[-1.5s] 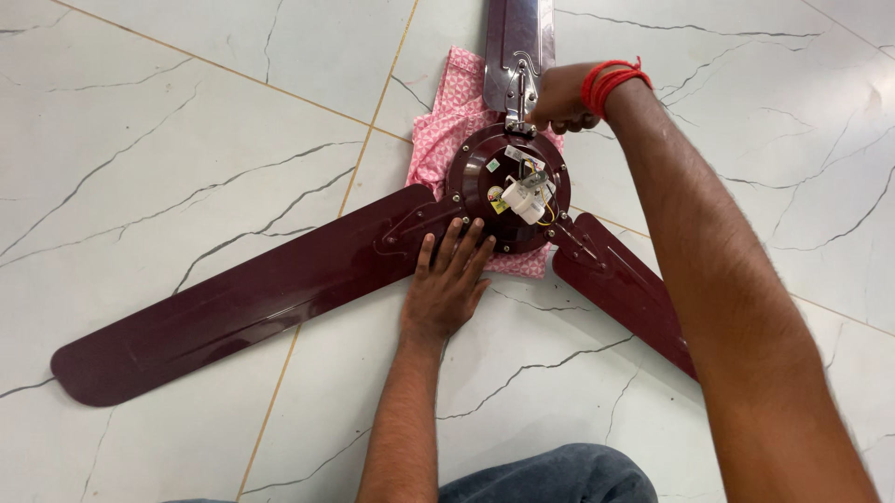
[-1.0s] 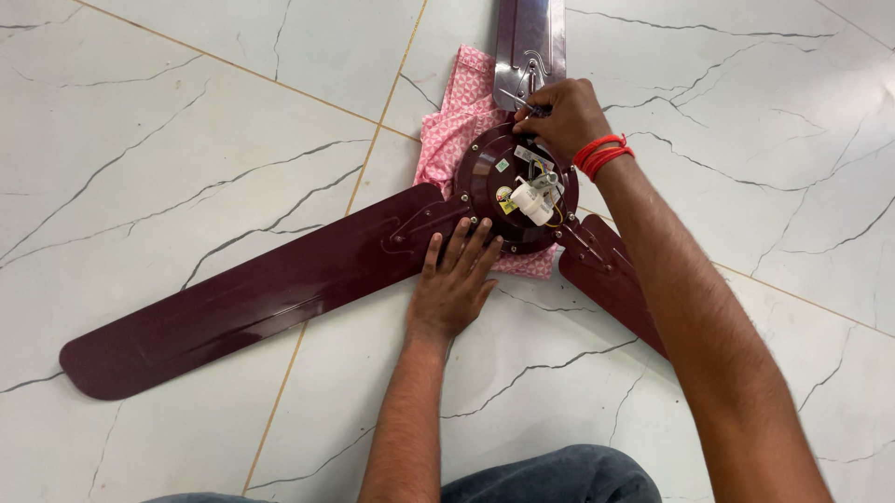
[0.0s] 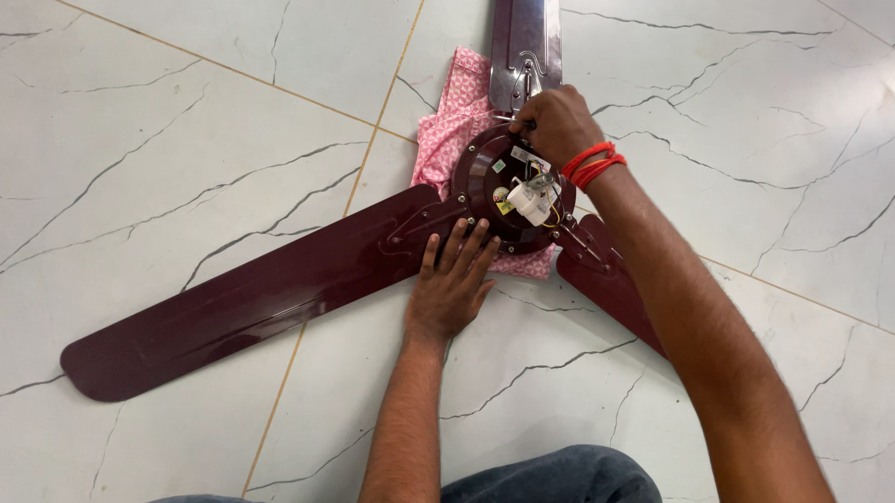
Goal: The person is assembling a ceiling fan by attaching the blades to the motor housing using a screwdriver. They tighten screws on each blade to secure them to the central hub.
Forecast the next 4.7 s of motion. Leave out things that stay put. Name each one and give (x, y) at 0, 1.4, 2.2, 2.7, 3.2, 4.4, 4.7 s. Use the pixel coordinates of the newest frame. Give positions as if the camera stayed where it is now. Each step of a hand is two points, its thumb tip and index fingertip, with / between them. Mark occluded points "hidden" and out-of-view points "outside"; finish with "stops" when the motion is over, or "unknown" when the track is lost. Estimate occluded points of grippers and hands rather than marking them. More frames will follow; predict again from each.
maroon three-blade ceiling fan: (513, 190) (513, 190) (506, 207) (507, 203) (510, 206) (519, 203) (518, 201)
clear screwdriver with red cap: (520, 119) (591, 220) (567, 120) (566, 116) (569, 110) (578, 109) (564, 103)
left hand: (495, 283)/(496, 236) (488, 289)/(496, 247) (515, 118)/(473, 104) (523, 133)/(497, 99) (525, 130)/(497, 96) (513, 118)/(500, 98) (512, 116)/(502, 93)
right hand: (527, 125)/(511, 126) (580, 216)/(584, 213) (550, 108)/(549, 121) (545, 106)/(548, 118) (564, 115)/(571, 107) (577, 113)/(631, 74) (556, 112)/(603, 63)

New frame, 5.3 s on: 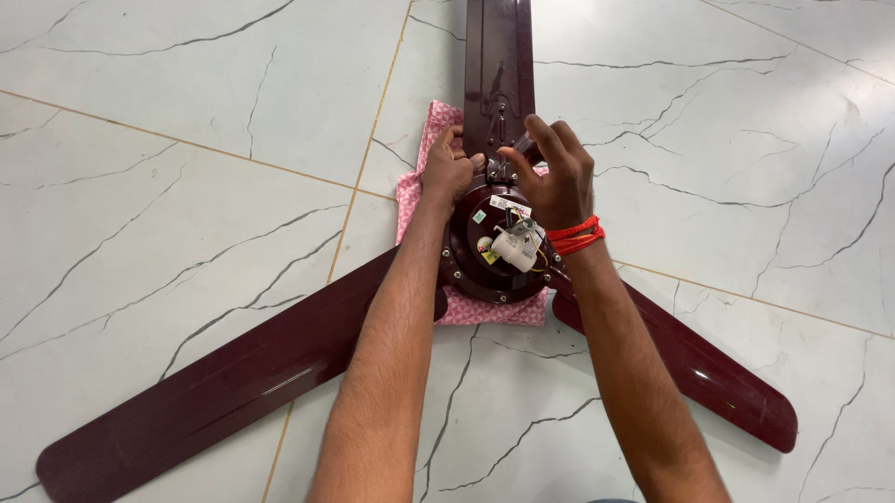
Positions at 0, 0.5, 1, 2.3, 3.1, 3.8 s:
clear screwdriver with red cap: (520, 148) (516, 160) (506, 138) (567, 153) (553, 153) (547, 142)
right hand: (502, 153)/(524, 117) (497, 158)/(520, 141) (487, 150)/(506, 107) (555, 152)/(600, 110) (545, 158)/(580, 106) (518, 143)/(551, 108)

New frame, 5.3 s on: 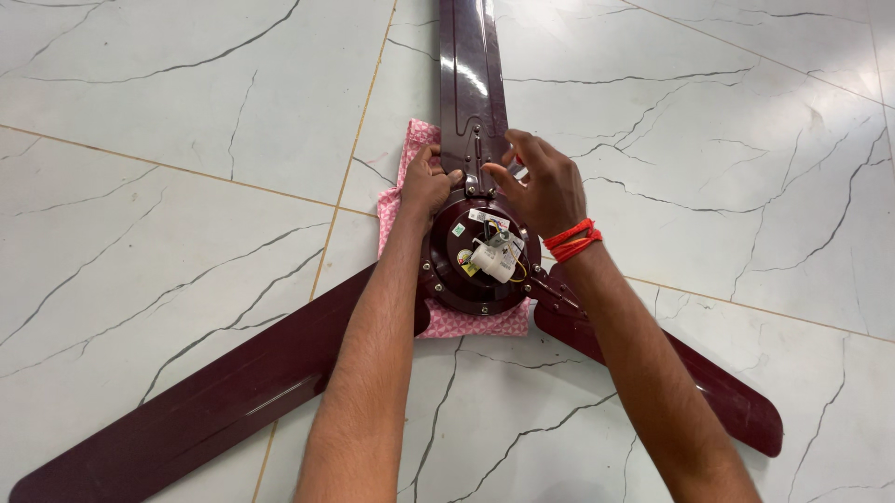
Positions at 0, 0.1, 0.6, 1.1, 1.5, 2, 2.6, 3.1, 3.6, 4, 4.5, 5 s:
clear screwdriver with red cap: (509, 162) (510, 166) (502, 169) (498, 163) (498, 168) (490, 163) (607, 279) (597, 291) (532, 290) (496, 306) (489, 305) (487, 301)
left hand: (461, 173)/(452, 150) (460, 173)/(451, 151) (462, 171)/(454, 149) (461, 173)/(452, 152) (462, 174)/(454, 152) (462, 174)/(453, 151) (461, 174)/(452, 153) (448, 186)/(429, 159) (398, 369)/(369, 302) (378, 391)/(366, 296) (338, 373)/(375, 300) (337, 373)/(384, 311)
right hand: (492, 171)/(509, 132) (497, 170)/(509, 129) (489, 174)/(503, 132) (478, 168)/(494, 130) (467, 170)/(492, 137) (462, 164)/(494, 152) (617, 273)/(617, 290) (595, 290)/(596, 291) (529, 293)/(541, 287) (494, 310)/(503, 301) (485, 309)/(496, 300) (482, 303)/(492, 288)

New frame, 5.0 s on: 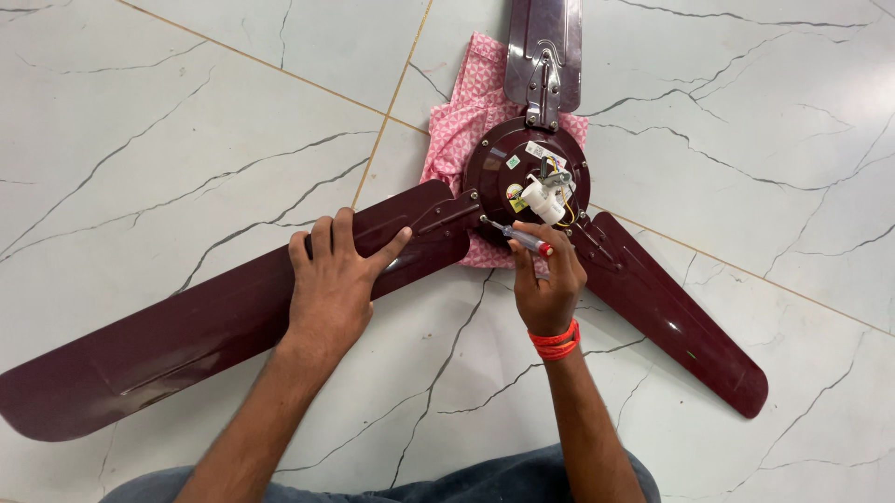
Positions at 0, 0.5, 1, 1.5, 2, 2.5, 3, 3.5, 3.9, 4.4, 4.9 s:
clear screwdriver with red cap: (519, 238) (518, 231) (514, 230) (513, 233) (515, 222) (509, 217) (511, 221) (516, 219) (516, 221) (511, 221) (515, 214)
left hand: (352, 283)/(407, 231) (355, 274)/(413, 226) (358, 273)/(415, 218) (415, 289)/(450, 227) (406, 279)/(451, 222) (403, 271)/(451, 222) stops
right hand: (512, 238)/(527, 225) (521, 237)/(528, 218) (513, 235)/(519, 218) (508, 234)/(527, 210) (509, 223)/(528, 214) (507, 226)/(531, 201) (512, 228)/(531, 204) (509, 221)/(534, 199) (509, 222)/(526, 209) (509, 224)/(527, 217) (519, 219)/(543, 203)

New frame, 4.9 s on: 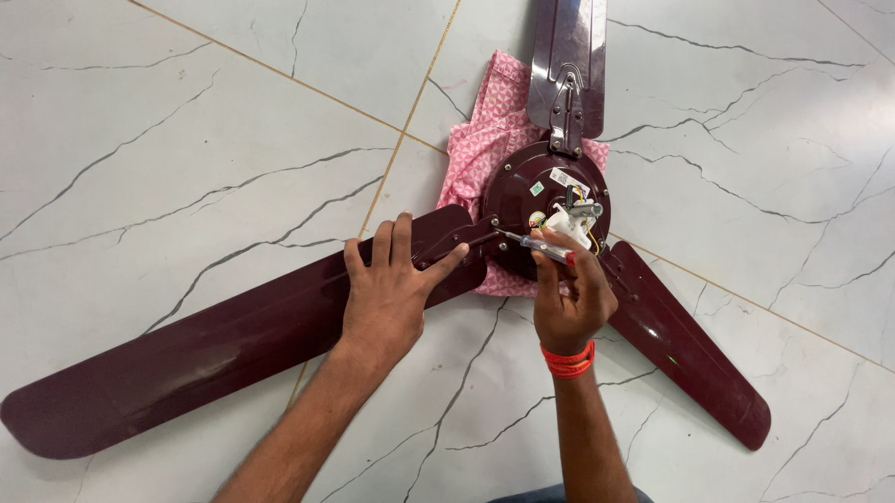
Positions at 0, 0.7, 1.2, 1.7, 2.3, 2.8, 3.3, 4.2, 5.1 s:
maroon three-blade ceiling fan: (545, 210) (545, 216) (547, 225) (551, 226) (548, 227) (547, 226) (546, 226) (534, 225) (532, 225)
clear screwdriver with red cap: (540, 246) (530, 242) (527, 222) hidden hidden (517, 213) (537, 232) (662, 293) (647, 286)
left hand: (404, 291)/(463, 245) (402, 289)/(462, 247) (406, 294)/(464, 248) (408, 296)/(467, 252) (403, 296)/(464, 252) (405, 294)/(462, 250) (402, 296)/(462, 252) (383, 317)/(438, 252) (383, 313)/(434, 251)
right hand: (543, 251)/(573, 237) (539, 244)/(550, 223) (528, 199)/(562, 229) (529, 238)/(525, 236) (511, 226)/(522, 218) (509, 238)/(511, 223) (525, 227)/(549, 206) (662, 288)/(687, 286) (647, 281)/(667, 274)

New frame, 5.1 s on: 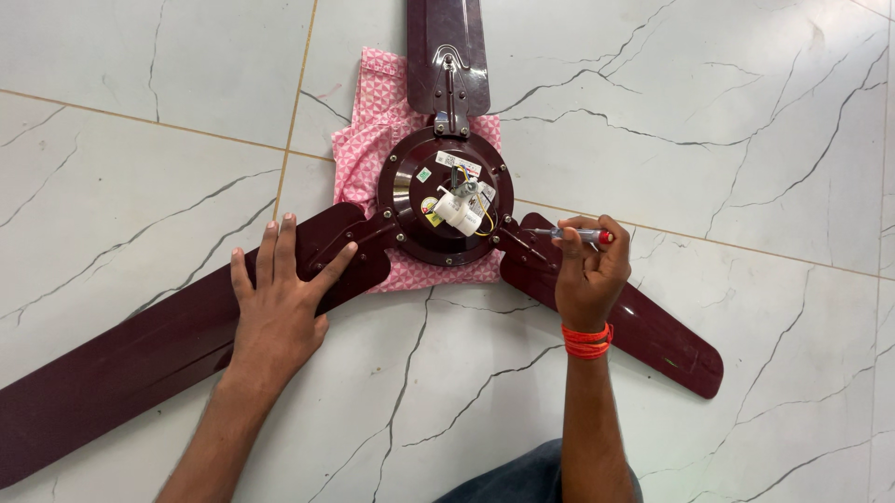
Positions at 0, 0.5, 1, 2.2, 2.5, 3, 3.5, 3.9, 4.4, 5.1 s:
clear screwdriver with red cap: (571, 233) (543, 235) (538, 237) (535, 233) (533, 233) (531, 234) (531, 236) (531, 233) (531, 234) (553, 232)
left hand: (322, 316)/(353, 245) (335, 311)/(353, 241) (342, 308)/(352, 243) (456, 324)/(456, 300) (510, 260)/(518, 269) (500, 252)/(517, 253) (496, 249)/(522, 254) (494, 249)/(522, 251) (480, 238)/(529, 253) (480, 239)/(526, 252)
right hand: (568, 229)/(588, 217) (540, 232)/(558, 213) (533, 236)/(549, 218) (525, 238)/(544, 215) (522, 236)/(537, 218) (517, 236)/(538, 219) (513, 232)/(539, 229) (514, 228)/(541, 230) (527, 237)/(544, 210) (540, 232)/(585, 216)

